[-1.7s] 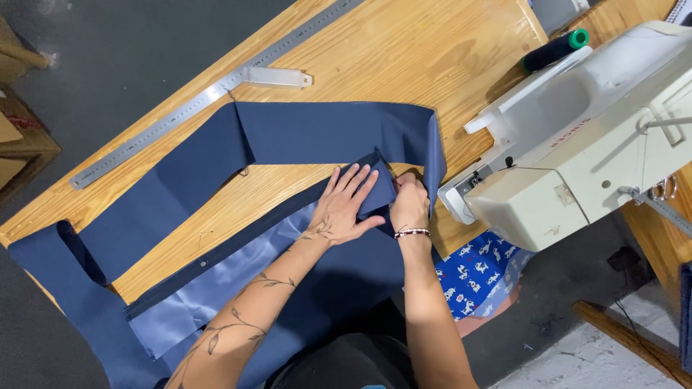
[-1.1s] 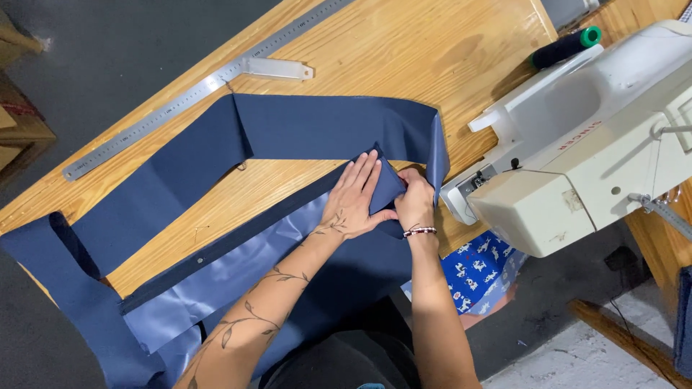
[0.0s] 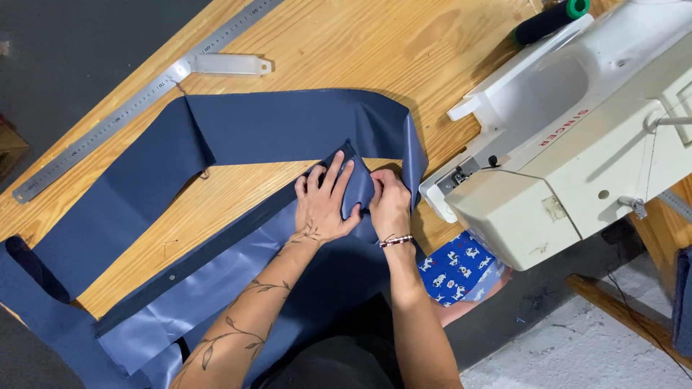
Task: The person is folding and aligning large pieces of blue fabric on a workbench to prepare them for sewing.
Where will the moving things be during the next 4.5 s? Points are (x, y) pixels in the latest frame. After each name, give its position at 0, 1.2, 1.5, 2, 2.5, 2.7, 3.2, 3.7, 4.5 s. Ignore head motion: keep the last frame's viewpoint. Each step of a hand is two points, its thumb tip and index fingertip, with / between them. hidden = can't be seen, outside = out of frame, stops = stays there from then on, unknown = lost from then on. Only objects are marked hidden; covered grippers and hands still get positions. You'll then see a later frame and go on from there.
left hand: (358, 204)/(354, 162) (363, 207)/(351, 160) (367, 211)/(351, 165) (359, 209)/(351, 166) (358, 208)/(349, 171) (357, 210)/(349, 171) (357, 209)/(349, 168) (348, 211)/(343, 164) (341, 175)/(347, 158)
right hand: (376, 178)/(372, 175) (366, 164)/(366, 164) (349, 158)/(352, 157) (350, 157)/(351, 156) (349, 158)/(352, 156) (350, 159)/(352, 156) (352, 161)/(353, 157) (352, 153)/(352, 151) (354, 149)/(359, 154)

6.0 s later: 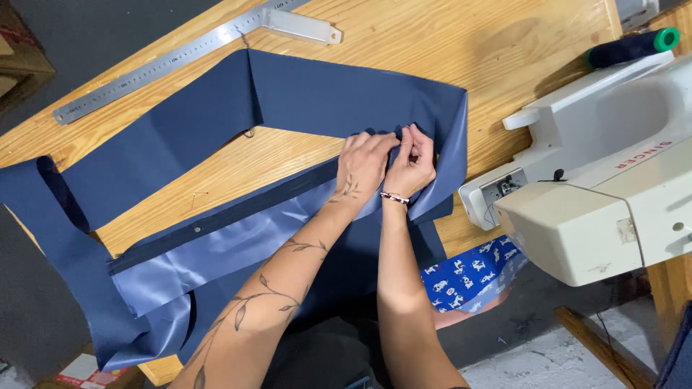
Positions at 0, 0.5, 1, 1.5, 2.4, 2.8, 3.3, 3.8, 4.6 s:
blue fabric piece with zipper and long strip: (270, 214) (274, 214) (276, 211) (275, 209) (275, 208) (277, 209) (276, 209) (268, 226) (258, 234)
left hand: (391, 149)/(398, 142) (389, 139)/(379, 133) (394, 143)/(394, 140) (392, 145)/(391, 135) (395, 149)/(394, 135) (393, 148)/(395, 136) (393, 149)/(395, 136) (314, 213)/(321, 199) (179, 253)/(124, 251)
right hand: (408, 128)/(410, 126) (409, 128)/(410, 128) (408, 131)/(409, 132) (415, 129)/(414, 124) (413, 127)/(414, 124) (412, 128)/(410, 124) (415, 133)/(406, 133) (400, 155)/(396, 139) (357, 164)/(392, 133)

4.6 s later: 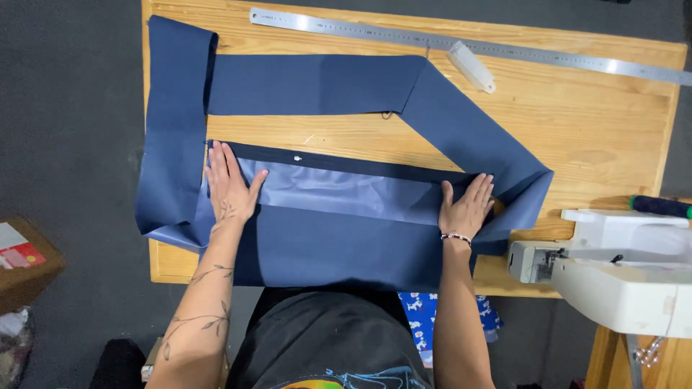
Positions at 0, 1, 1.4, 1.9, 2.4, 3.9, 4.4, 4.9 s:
blue fabric piece with zipper and long strip: (341, 192) (346, 192) (350, 195) (343, 201) (346, 206) (330, 200) (317, 190) (328, 194)
left hand: (266, 171)/(225, 143) (193, 158)/(162, 145) (163, 158)/(152, 152) (196, 250)/(205, 247) (225, 104)/(195, 95) (271, 180)/(252, 156) (277, 167)/(253, 142) (280, 151)/(233, 134)
right hand: (445, 183)/(484, 175) (502, 181)/(519, 174) (534, 178)/(547, 179) (470, 303)/(451, 298) (346, 199)/(379, 159) (321, 138)/(331, 138) (307, 141)/(310, 139) (298, 151)/(298, 149)

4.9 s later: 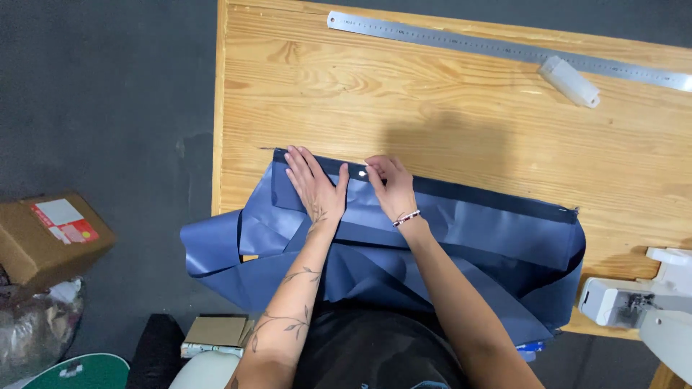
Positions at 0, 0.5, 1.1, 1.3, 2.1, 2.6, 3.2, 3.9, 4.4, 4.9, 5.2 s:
left hand: (346, 164)/(302, 146) (347, 162)/(301, 145) (331, 170)/(311, 149) (333, 177)/(310, 155) (333, 181)/(299, 156) (333, 181)/(299, 156) (344, 166)/(340, 160) (343, 169)/(351, 166) (347, 169)/(357, 166) (311, 168)/(295, 147) (316, 179)/(288, 152)
right hand: (367, 167)/(366, 165) (362, 174)/(362, 170) (364, 173)/(365, 170) (364, 174)/(365, 170) (363, 172)/(365, 170) (362, 171)/(364, 170) (361, 172)/(362, 168) (363, 169)/(362, 168) (360, 173)/(369, 164) (377, 153)/(381, 143) (384, 153)/(389, 149)

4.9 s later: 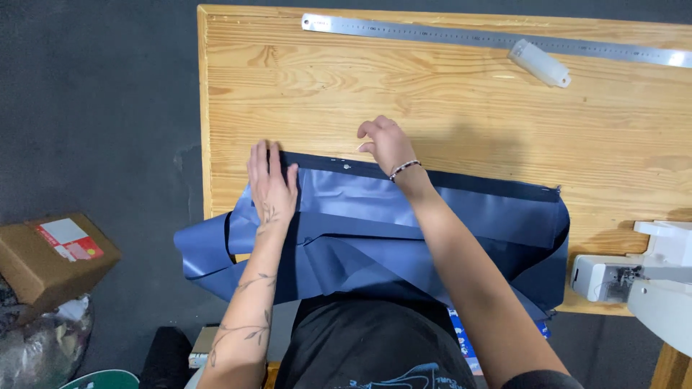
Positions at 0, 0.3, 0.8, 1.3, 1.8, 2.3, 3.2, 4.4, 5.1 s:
blue fabric piece with zipper and long strip: (387, 205) (388, 208) (400, 208) (402, 211) (404, 211) (401, 212) (398, 211) (410, 217) (409, 213)
left hand: (295, 164)/(277, 145) (301, 176)/(272, 151) (398, 206)/(394, 176) (409, 209)/(404, 174) (414, 215)/(408, 173) (415, 217)/(409, 172) (403, 172)/(400, 162) (410, 179)/(416, 177) (406, 175)/(414, 171)
right hand: (360, 147)/(362, 137) (368, 147)/(373, 143) (416, 195)/(418, 195) (417, 196)/(418, 195) (419, 193)/(421, 192) (422, 178)/(424, 173) (422, 177)/(422, 173) (424, 177)/(424, 175) (426, 172)/(428, 152)

